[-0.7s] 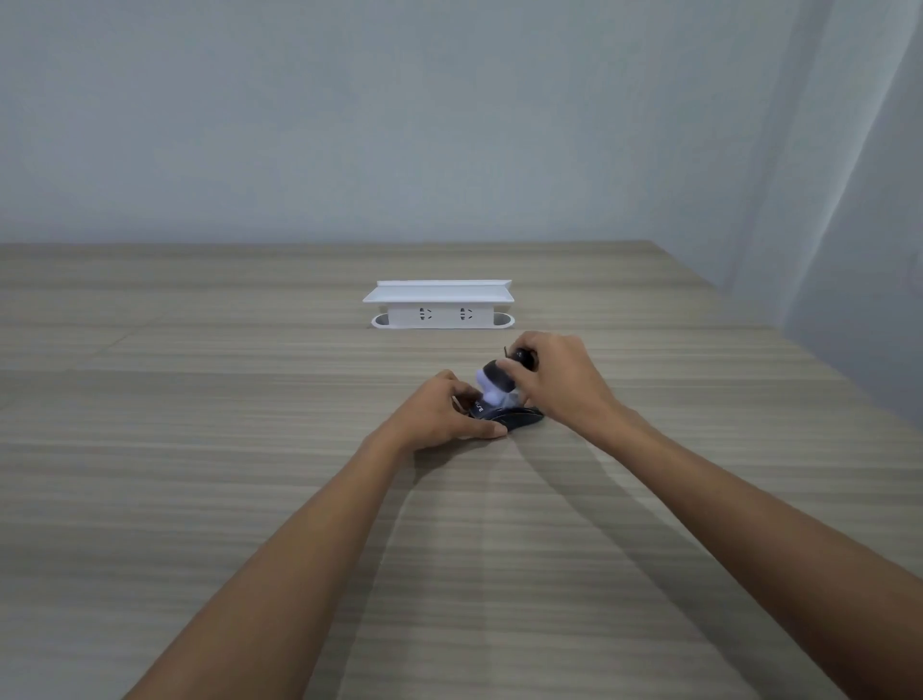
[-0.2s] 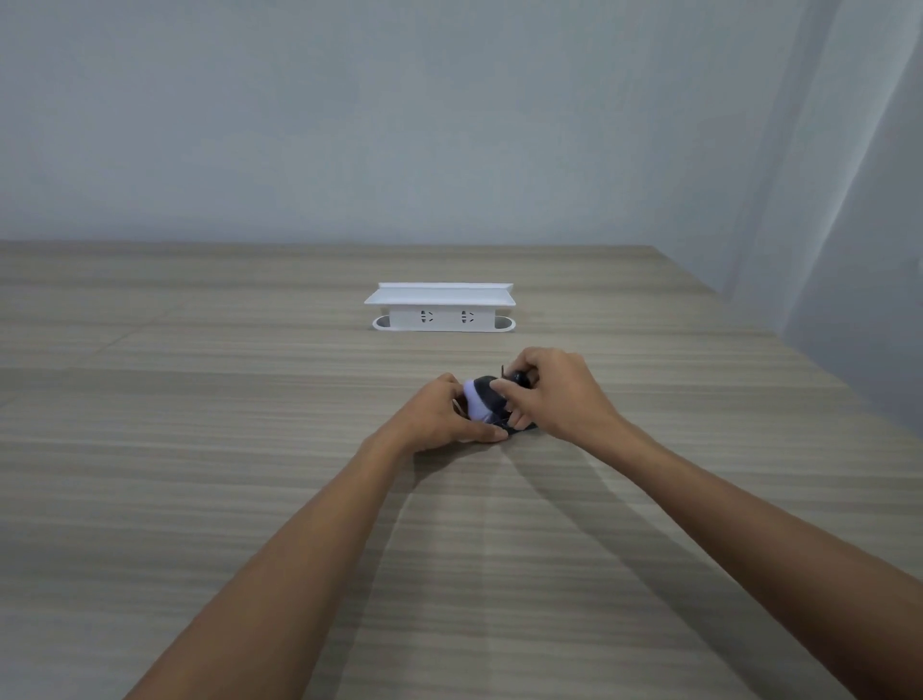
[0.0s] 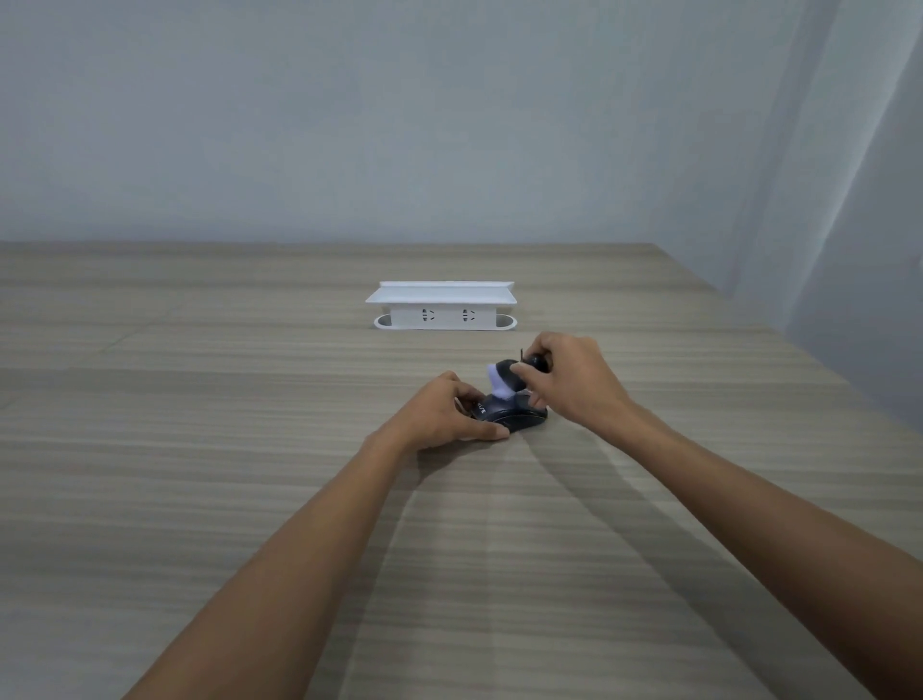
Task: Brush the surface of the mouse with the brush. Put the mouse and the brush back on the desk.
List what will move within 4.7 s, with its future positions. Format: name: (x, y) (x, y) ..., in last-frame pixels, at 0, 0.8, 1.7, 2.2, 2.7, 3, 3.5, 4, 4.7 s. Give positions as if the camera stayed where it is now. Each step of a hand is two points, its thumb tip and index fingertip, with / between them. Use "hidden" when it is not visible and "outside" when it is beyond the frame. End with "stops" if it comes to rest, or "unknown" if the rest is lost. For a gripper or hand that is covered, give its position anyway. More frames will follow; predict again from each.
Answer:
black computer mouse: (509, 414) (501, 415) (489, 417) (489, 420) (488, 421) (488, 413) (486, 413) (491, 409) (502, 414)
black brush with lavender bristles: (512, 374) (558, 391) (533, 410) (549, 420) (548, 422) (549, 415) (532, 423) (576, 376) (595, 368)
left hand: (508, 433)/(491, 410) (500, 410)/(511, 394) (496, 412)/(498, 395) (505, 410)/(491, 394) (474, 441)/(507, 401) (489, 431)/(499, 396) (483, 432)/(499, 398) (493, 417)/(502, 384) (525, 384)/(485, 373)
right hand: (519, 363)/(530, 367) (571, 381)/(580, 390) (550, 405)/(542, 416) (563, 411)/(568, 415) (563, 414)/(566, 431) (565, 408)/(564, 426) (546, 411)/(551, 422) (584, 362)/(590, 375) (599, 350)/(605, 370)

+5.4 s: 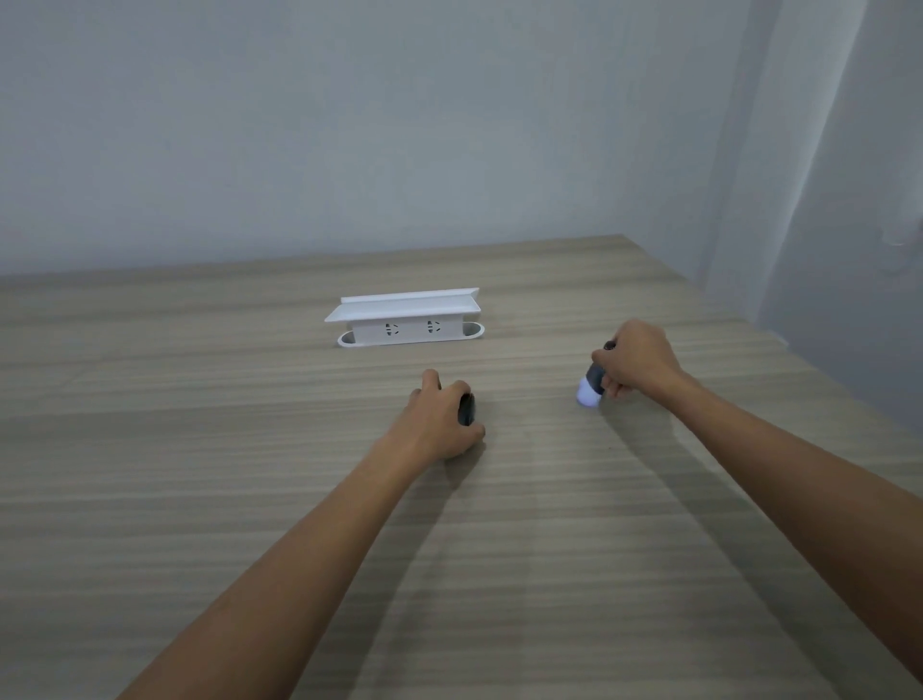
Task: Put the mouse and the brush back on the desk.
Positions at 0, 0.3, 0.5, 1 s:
black computer mouse: (461, 411) (453, 408) (447, 406) (443, 407)
black brush with lavender bristles: (597, 377) (580, 370) (572, 355) (604, 389)
left hand: (478, 426)/(465, 398) (464, 422)/(453, 393) (454, 421)/(446, 393) (451, 418)/(439, 400)
right hand: (610, 360)/(612, 383) (589, 351)/(599, 363) (576, 341)/(590, 358) (608, 399)/(587, 388)

